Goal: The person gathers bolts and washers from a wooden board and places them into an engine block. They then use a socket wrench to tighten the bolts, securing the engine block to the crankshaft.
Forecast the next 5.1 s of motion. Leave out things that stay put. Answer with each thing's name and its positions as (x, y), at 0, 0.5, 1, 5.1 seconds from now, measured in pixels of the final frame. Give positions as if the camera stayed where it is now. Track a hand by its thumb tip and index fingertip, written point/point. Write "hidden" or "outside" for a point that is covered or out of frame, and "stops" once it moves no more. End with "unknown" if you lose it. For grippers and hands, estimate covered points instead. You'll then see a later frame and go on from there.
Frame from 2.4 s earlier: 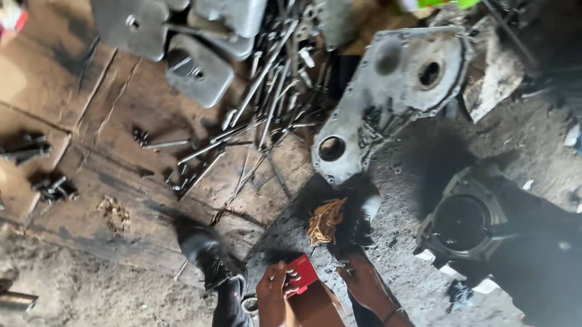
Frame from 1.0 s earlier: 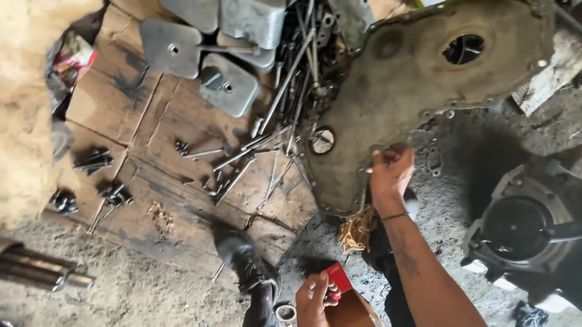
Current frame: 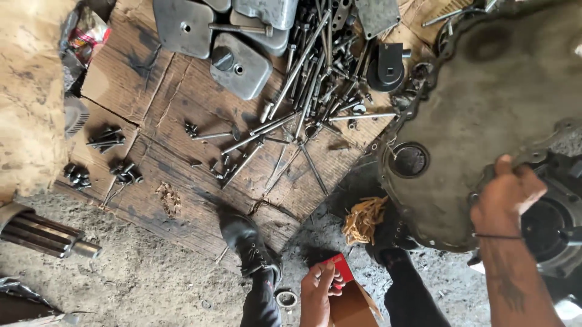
large grimy metal timing cover plate: (486, 118) (490, 94) (522, 112) hidden
right hand: (498, 156)/(496, 169) (495, 152)/(495, 159) (557, 147)/(563, 150) unknown

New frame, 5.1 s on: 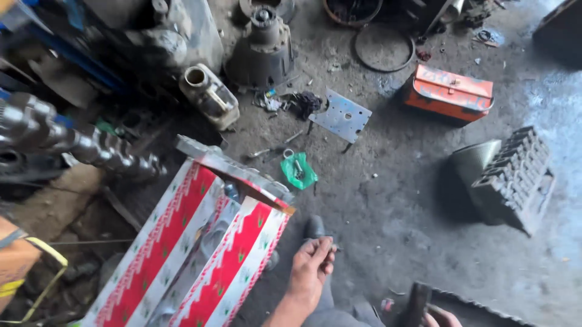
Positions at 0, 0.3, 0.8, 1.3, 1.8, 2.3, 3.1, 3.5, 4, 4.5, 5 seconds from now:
small bolt with washer: (334, 248) (360, 172) (354, 120) (310, 124) (282, 117) (267, 136) (218, 147) (203, 140) stops
large red and white gasket box: (191, 254) (191, 254) (191, 254) (191, 254) (186, 242) (198, 271) (226, 277) (211, 267) (196, 269) stops
left hand: (325, 245)/(332, 246) (353, 174)/(356, 171) (355, 127)/(348, 122) (309, 129)/(311, 132) (182, 124)/(185, 140) (153, 157)/(170, 165) (152, 154)/(170, 162) (160, 142)/(173, 152) stops

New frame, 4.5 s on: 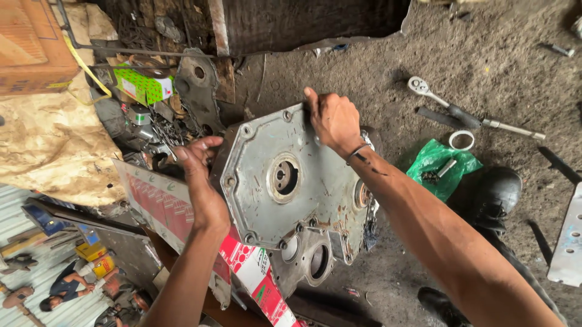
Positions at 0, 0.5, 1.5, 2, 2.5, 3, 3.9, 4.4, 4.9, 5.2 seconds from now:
small bolt with washer: (306, 105) (306, 108) (196, 160) (219, 150) (240, 140) (237, 142) (233, 143) (234, 143) (239, 140) (233, 144)
left hand: (176, 154)/(216, 142) (179, 152)/(219, 144) (147, 178)/(162, 143) (148, 179)/(147, 145) (160, 168)/(175, 135) (161, 167)/(177, 136) (164, 165)/(181, 138) (174, 159)/(200, 144) (178, 159)/(206, 149) (174, 160)/(200, 146)
right hand: (309, 91)/(321, 113) (306, 111)/(310, 104) (202, 174)/(197, 158) (202, 137)/(201, 131) (251, 144)/(245, 132) (250, 146)/(238, 136) (242, 149)/(236, 139) (237, 148)/(249, 138) (246, 145)/(253, 137) (240, 154)/(242, 140)

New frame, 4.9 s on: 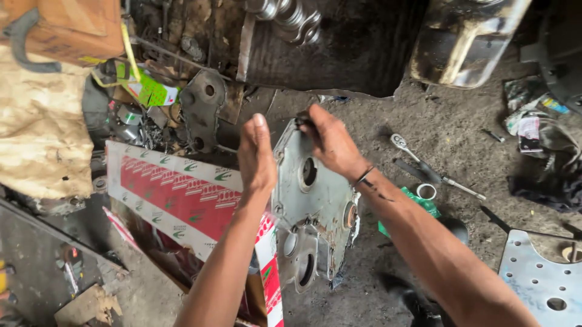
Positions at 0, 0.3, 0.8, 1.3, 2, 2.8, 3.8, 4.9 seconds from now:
left hand: (257, 120)/(263, 126) (256, 119)/(261, 121) (263, 119)/(266, 123) (280, 123)/(273, 124) (272, 121)/(274, 128) (271, 118)/(274, 125) (273, 121)/(273, 140) (268, 118)/(273, 136)
right hand: (304, 126)/(311, 122) (300, 130)/(304, 120) (301, 129)/(299, 118) (296, 114)/(305, 123) (300, 131)/(301, 115) (304, 114)/(314, 124) (298, 121)/(307, 122) (298, 126)/(304, 119)

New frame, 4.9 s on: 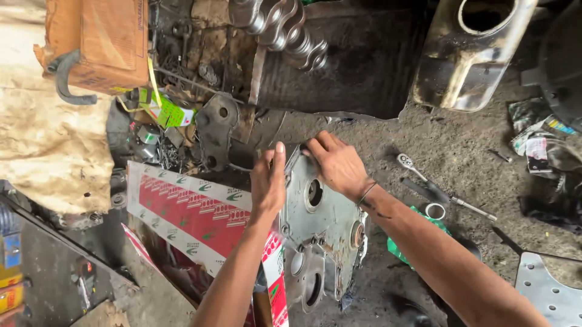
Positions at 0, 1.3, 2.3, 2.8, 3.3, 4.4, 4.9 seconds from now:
left hand: (277, 147)/(281, 162) (278, 148)/(281, 162) (272, 148)/(279, 157) (268, 145)/(275, 147) (261, 128)/(273, 136) (259, 150)/(275, 159) unknown
right hand: (304, 154)/(310, 147) (301, 153)/(311, 147) (369, 312)/(377, 296) (349, 182)/(352, 176) (307, 151)/(306, 137) (295, 147)/(304, 144) unknown

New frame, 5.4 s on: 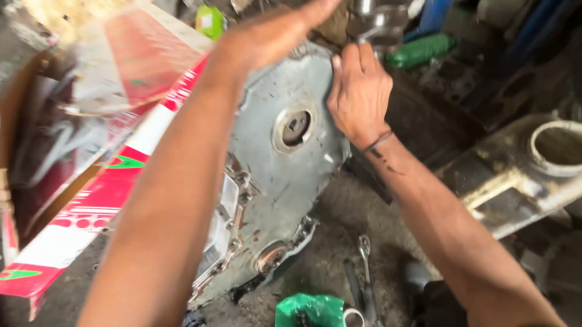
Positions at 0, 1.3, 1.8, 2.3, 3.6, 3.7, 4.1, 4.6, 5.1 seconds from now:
steel socket with extension bar: hidden (388, 322) (362, 207) (325, 103) (332, 95) (336, 91) (349, 107) (335, 97) (345, 104)
right hand: (334, 55)/(342, 57) outside/(398, 326) (361, 214)/(363, 207) (358, 101)/(363, 86) (358, 93)/(359, 65) (359, 85)/(360, 68) (360, 79)/(359, 93) (360, 104)/(355, 72) (341, 81)/(339, 96)

